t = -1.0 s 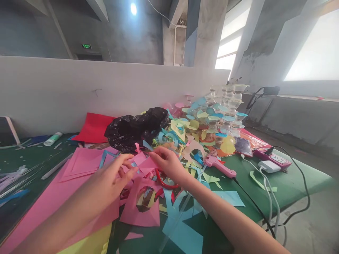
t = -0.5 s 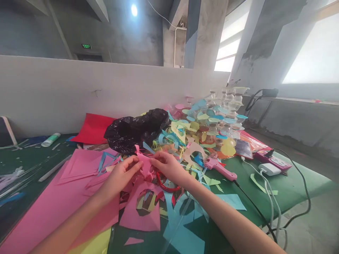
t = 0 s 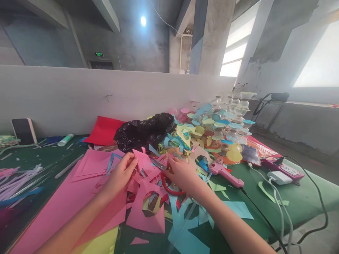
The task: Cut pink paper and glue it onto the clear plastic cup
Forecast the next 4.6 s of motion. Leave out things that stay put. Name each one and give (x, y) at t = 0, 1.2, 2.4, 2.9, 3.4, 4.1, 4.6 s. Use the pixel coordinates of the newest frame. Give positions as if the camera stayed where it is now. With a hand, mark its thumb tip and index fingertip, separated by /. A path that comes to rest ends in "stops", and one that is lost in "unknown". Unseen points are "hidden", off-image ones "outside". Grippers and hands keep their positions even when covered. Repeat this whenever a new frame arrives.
small pink paper piece: (142, 159) (132, 157) (132, 154) (132, 154) (132, 154) (131, 153) (133, 155)
red-handled scissors: (166, 178) (163, 161) (160, 177) stops
left hand: (139, 158)/(137, 163) (132, 156)/(131, 161) (132, 155)/(130, 157) (131, 155)/(128, 157) (132, 155)/(130, 156) (135, 157)/(133, 161) (137, 160)/(136, 163)
right hand: (165, 169)/(168, 168) (156, 159)/(165, 168) (146, 185)/(160, 177) unknown

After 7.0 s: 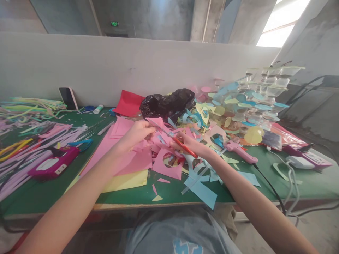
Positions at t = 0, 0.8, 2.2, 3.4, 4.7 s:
small pink paper piece: (156, 123) (158, 125) (163, 125) (171, 130) hidden
red-handled scissors: (178, 141) (176, 141) (182, 136) (183, 144) (183, 144)
left hand: (157, 131)/(159, 132) (160, 132)/(162, 133) (164, 131)/(168, 124) (171, 127)/(170, 128) (166, 114)/(169, 112)
right hand: (169, 147)/(178, 142) (167, 145)/(176, 142) (175, 135)/(187, 140) (178, 129)/(174, 132) unknown

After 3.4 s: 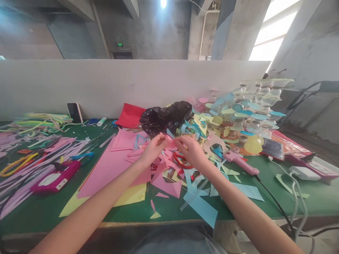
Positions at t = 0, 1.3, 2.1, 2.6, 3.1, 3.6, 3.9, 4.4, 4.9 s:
small pink paper piece: (169, 143) hidden (180, 141) (179, 142) (179, 141) (179, 142) (179, 142) (182, 137) (178, 159)
left hand: (170, 139)/(169, 140) (166, 126)/(169, 123) (167, 122)/(165, 121) (168, 124)/(166, 121) (168, 126)/(166, 126) (169, 124)/(166, 122) (168, 125)/(168, 121) (165, 147)/(161, 140) (163, 151)/(158, 143)

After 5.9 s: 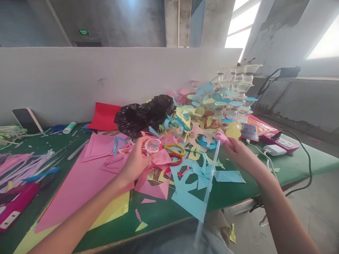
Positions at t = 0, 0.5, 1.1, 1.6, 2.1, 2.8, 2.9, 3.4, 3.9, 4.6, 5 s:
small clear plastic cup: (153, 146) (154, 148) (157, 150) (158, 151) (157, 150) (155, 149) (157, 149) (160, 152) stops
pink hot glue gun: (224, 140) (227, 136) (209, 144) (198, 151) (199, 152) (198, 151) (200, 150) (198, 149) (198, 149) (194, 155) (191, 156)
left hand: (156, 152)/(151, 140) (157, 155)/(151, 141) (160, 157)/(152, 142) (160, 158)/(154, 142) (159, 158)/(154, 141) (158, 156)/(151, 141) (159, 158)/(152, 142) (162, 160)/(156, 145) (162, 161)/(157, 146) (163, 161)/(156, 145) (164, 162)/(158, 146)
right hand: (223, 144)/(222, 143) (219, 142)/(227, 150) (204, 154)/(215, 169) (191, 161)/(198, 174) (191, 162)/(198, 175) (193, 160)/(206, 174) (193, 160)/(207, 175) (193, 158)/(204, 175) (193, 159)/(200, 173) (189, 164)/(202, 180) (187, 166)/(194, 180)

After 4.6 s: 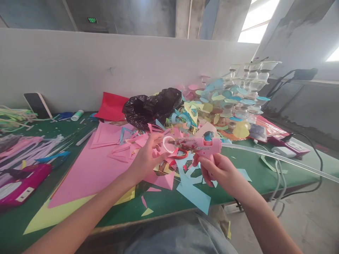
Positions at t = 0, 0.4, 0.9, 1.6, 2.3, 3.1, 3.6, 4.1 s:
pink hot glue gun: (204, 147) (200, 148) (200, 149) (204, 144) (204, 144) (229, 135) (234, 137) (230, 142)
right hand: (197, 157)/(209, 173) (194, 158)/(201, 172) (194, 158)/(199, 171) (197, 152)/(210, 170) (196, 152)/(206, 170) (221, 144)/(231, 157) (232, 142)/(235, 142) (231, 146)/(235, 141)

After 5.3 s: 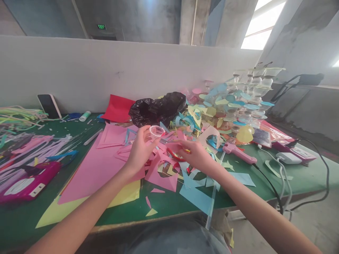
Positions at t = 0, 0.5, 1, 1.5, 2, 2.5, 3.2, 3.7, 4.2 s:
small pink paper piece: (174, 147) (183, 131) (174, 135) (170, 138) stops
small clear plastic cup: (156, 133) (164, 141) stops
left hand: (159, 138)/(151, 128) (167, 144)/(162, 136) (170, 146)/(165, 137) (170, 146)/(164, 137) (171, 145)/(166, 137) (170, 146)/(165, 137) stops
right hand: (180, 148)/(173, 150) (188, 133)/(179, 127) (178, 138)/(168, 132) (172, 151)/(167, 132) (169, 151)/(167, 132) (168, 151)/(167, 131) (169, 154)/(166, 133) stops

